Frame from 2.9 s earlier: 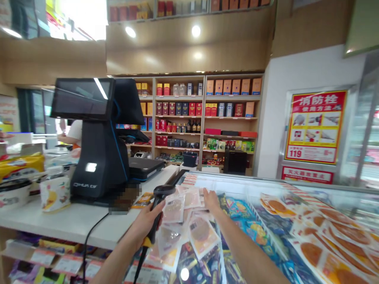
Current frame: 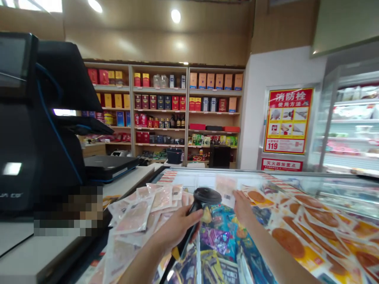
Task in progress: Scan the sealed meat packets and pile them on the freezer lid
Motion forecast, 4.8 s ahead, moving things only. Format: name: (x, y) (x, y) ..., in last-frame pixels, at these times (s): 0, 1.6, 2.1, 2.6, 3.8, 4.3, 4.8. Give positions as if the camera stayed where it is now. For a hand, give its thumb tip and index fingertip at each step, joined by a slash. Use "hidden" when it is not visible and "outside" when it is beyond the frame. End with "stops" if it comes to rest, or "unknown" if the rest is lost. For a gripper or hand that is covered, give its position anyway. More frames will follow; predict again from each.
black handheld barcode scanner: (198, 210) (144, 207) (165, 207) (183, 207) (177, 219) (171, 217) (134, 222)
sealed meat packet: (226, 190) (192, 200) hidden hidden hidden hidden hidden
sealed meat packet: (257, 197) (257, 197) (257, 197) hidden (228, 201) (227, 203) (204, 211)
left hand: (205, 211)/(200, 222) (152, 204)/(148, 220) (173, 204)/(166, 219) (190, 207)/(184, 219) (185, 214)/(179, 230) (179, 210)/(176, 221) (147, 214)/(141, 230)
right hand: (234, 191)/(232, 189) (192, 196)/(201, 193) (217, 190)/(224, 184) unknown

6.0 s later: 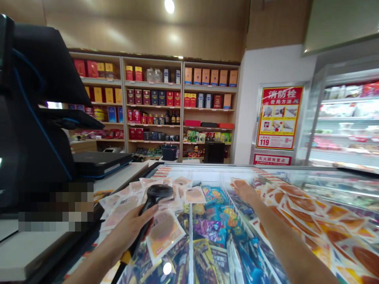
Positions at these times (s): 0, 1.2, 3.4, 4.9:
black handheld barcode scanner: (152, 207) (172, 202) (163, 215) (131, 217)
sealed meat packet: (240, 186) (247, 196) hidden (201, 201)
left hand: (159, 205)/(155, 220) (181, 208)/(174, 225) (169, 214)/(169, 228) (141, 213)/(137, 227)
right hand: (237, 190)/(235, 186) (239, 208)/(238, 200) unknown

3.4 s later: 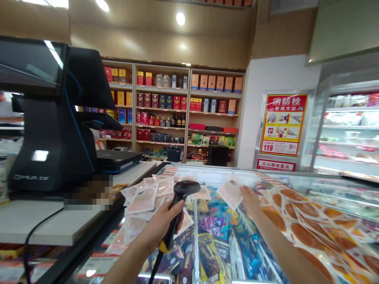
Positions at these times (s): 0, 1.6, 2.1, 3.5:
black handheld barcode scanner: (179, 201) (153, 202) (156, 204) (188, 202)
sealed meat packet: hidden (206, 197) (191, 190) hidden
sealed meat packet: hidden (247, 199) (247, 199) (231, 190)
left hand: (184, 201)/(183, 212) (162, 199)/(157, 211) (164, 204)/(158, 218) (196, 200)/(190, 211)

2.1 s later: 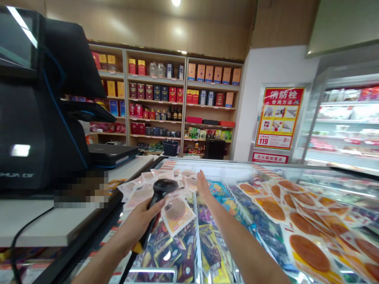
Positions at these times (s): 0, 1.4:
black handheld barcode scanner: (159, 199) (192, 196)
sealed meat packet: (249, 189) (233, 183)
left hand: (168, 199)/(161, 213) (201, 194)/(195, 205)
right hand: (199, 173)/(200, 170) (238, 182)/(235, 180)

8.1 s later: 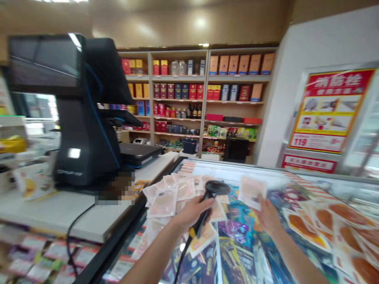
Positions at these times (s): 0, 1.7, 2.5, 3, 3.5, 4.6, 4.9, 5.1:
black handheld barcode scanner: (209, 200) (185, 199) (211, 205) (217, 205) (222, 208) (195, 204) (199, 205) (209, 207)
sealed meat packet: (303, 227) (303, 227) (304, 224) (285, 211) (267, 199) (227, 208) stops
left hand: (215, 199)/(213, 208) (192, 198)/(187, 211) (219, 205)/(213, 215) (225, 205)/(219, 214) (228, 206)/(223, 216) (202, 201)/(200, 212) (208, 204)/(203, 216) (218, 207)/(212, 218)

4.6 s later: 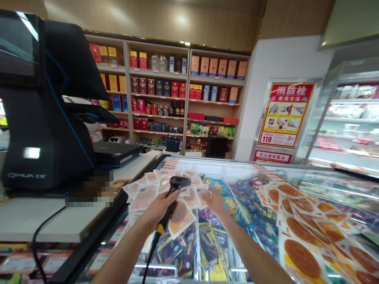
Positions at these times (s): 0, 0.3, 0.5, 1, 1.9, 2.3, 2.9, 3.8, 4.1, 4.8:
black handheld barcode scanner: (174, 194) (178, 194) (186, 195) (202, 192) (183, 192) (188, 194) (189, 194) (171, 191) (155, 193) (169, 193)
sealed meat packet: hidden hidden hidden (274, 208) (235, 184) (230, 183) (226, 185) (220, 188) (217, 189) (208, 194)
left hand: (180, 190)/(179, 200) (185, 192)/(182, 203) (193, 194)/(189, 203) (209, 193)/(204, 203) (188, 191)/(184, 201) (193, 192)/(188, 201) (193, 192)/(190, 202) (176, 188)/(173, 197) (163, 189)/(160, 201) (176, 192)/(173, 203)
right hand: (207, 195)/(207, 189) (212, 202)/(213, 190) (267, 238)/(267, 217) (256, 209)/(264, 199) (239, 184)/(234, 182) (238, 182)/(231, 179) unknown

